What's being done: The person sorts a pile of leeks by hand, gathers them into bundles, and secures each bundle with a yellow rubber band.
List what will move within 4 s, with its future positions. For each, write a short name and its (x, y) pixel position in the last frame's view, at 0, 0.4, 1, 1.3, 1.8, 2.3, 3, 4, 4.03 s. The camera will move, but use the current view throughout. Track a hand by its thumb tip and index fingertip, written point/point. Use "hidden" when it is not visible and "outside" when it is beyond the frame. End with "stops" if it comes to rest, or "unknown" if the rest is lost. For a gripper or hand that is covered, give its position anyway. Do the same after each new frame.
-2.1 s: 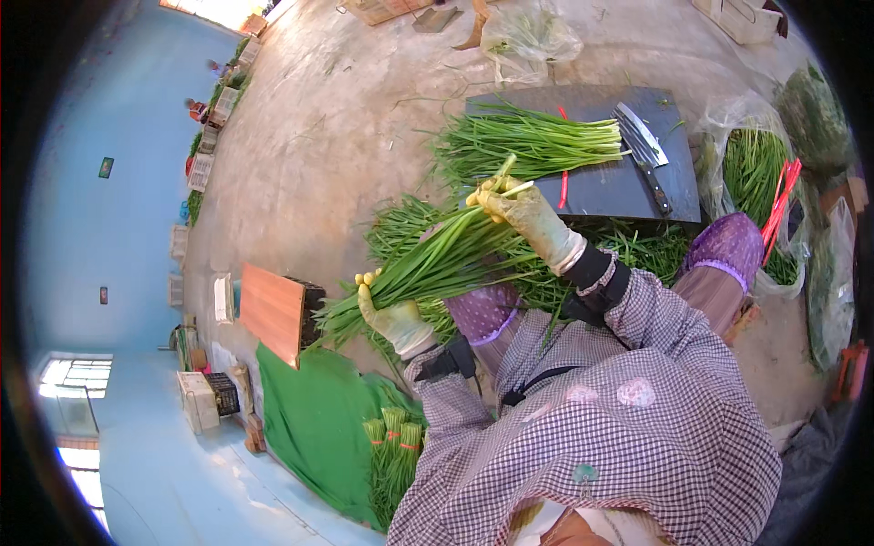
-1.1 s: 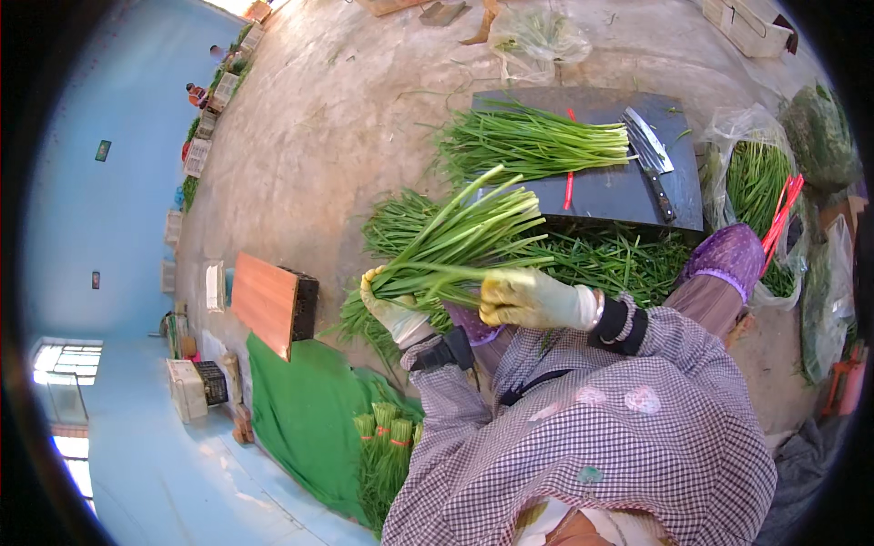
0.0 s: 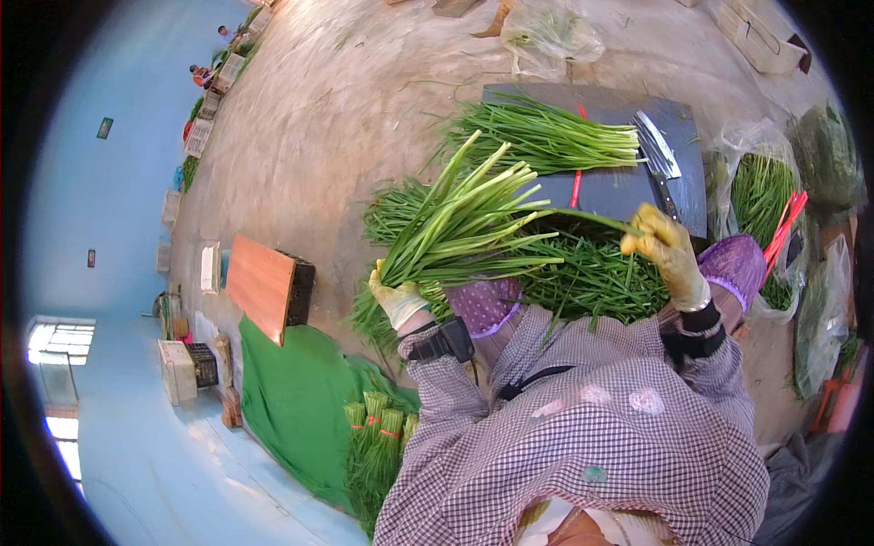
right hand: (638, 246)/(635, 252) (578, 219)/(567, 210) (458, 270)/(468, 262) (515, 220)/(528, 210) (540, 312)/(530, 303) (503, 228)/(498, 217) (520, 262)/(514, 251) (550, 234)/(541, 240) (568, 230)/(560, 239)

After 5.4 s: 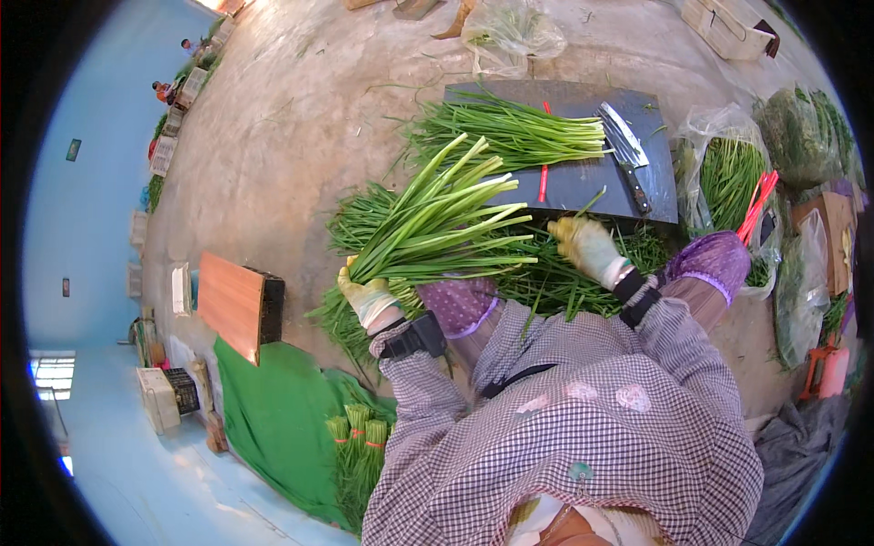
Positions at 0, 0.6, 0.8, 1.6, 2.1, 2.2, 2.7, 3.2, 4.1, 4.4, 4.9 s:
bunch of green leeks: (427, 228) (423, 230) (426, 230) (420, 238) (409, 256) (410, 258) (407, 259) (411, 260) (419, 265) (429, 255) (425, 263)
left hand: (374, 261)/(347, 260) (373, 261)/(352, 261) (379, 260)/(360, 261) (335, 264)/(338, 257) (325, 266)/(326, 256) (325, 268)/(327, 258) (326, 270)/(326, 258) (329, 276)/(327, 261) (329, 284)/(325, 266) (338, 278)/(337, 267) (330, 276)/(329, 269)
right hand: (564, 256)/(560, 238) (507, 283)/(503, 273) (530, 277)/(526, 276) (483, 193)/(483, 184) (477, 217)/(479, 207) (476, 221)/(477, 212) (473, 235)/(476, 225) (576, 196)/(557, 199) (602, 227)/(584, 230) (577, 269)/(575, 256) (499, 229)/(498, 222)

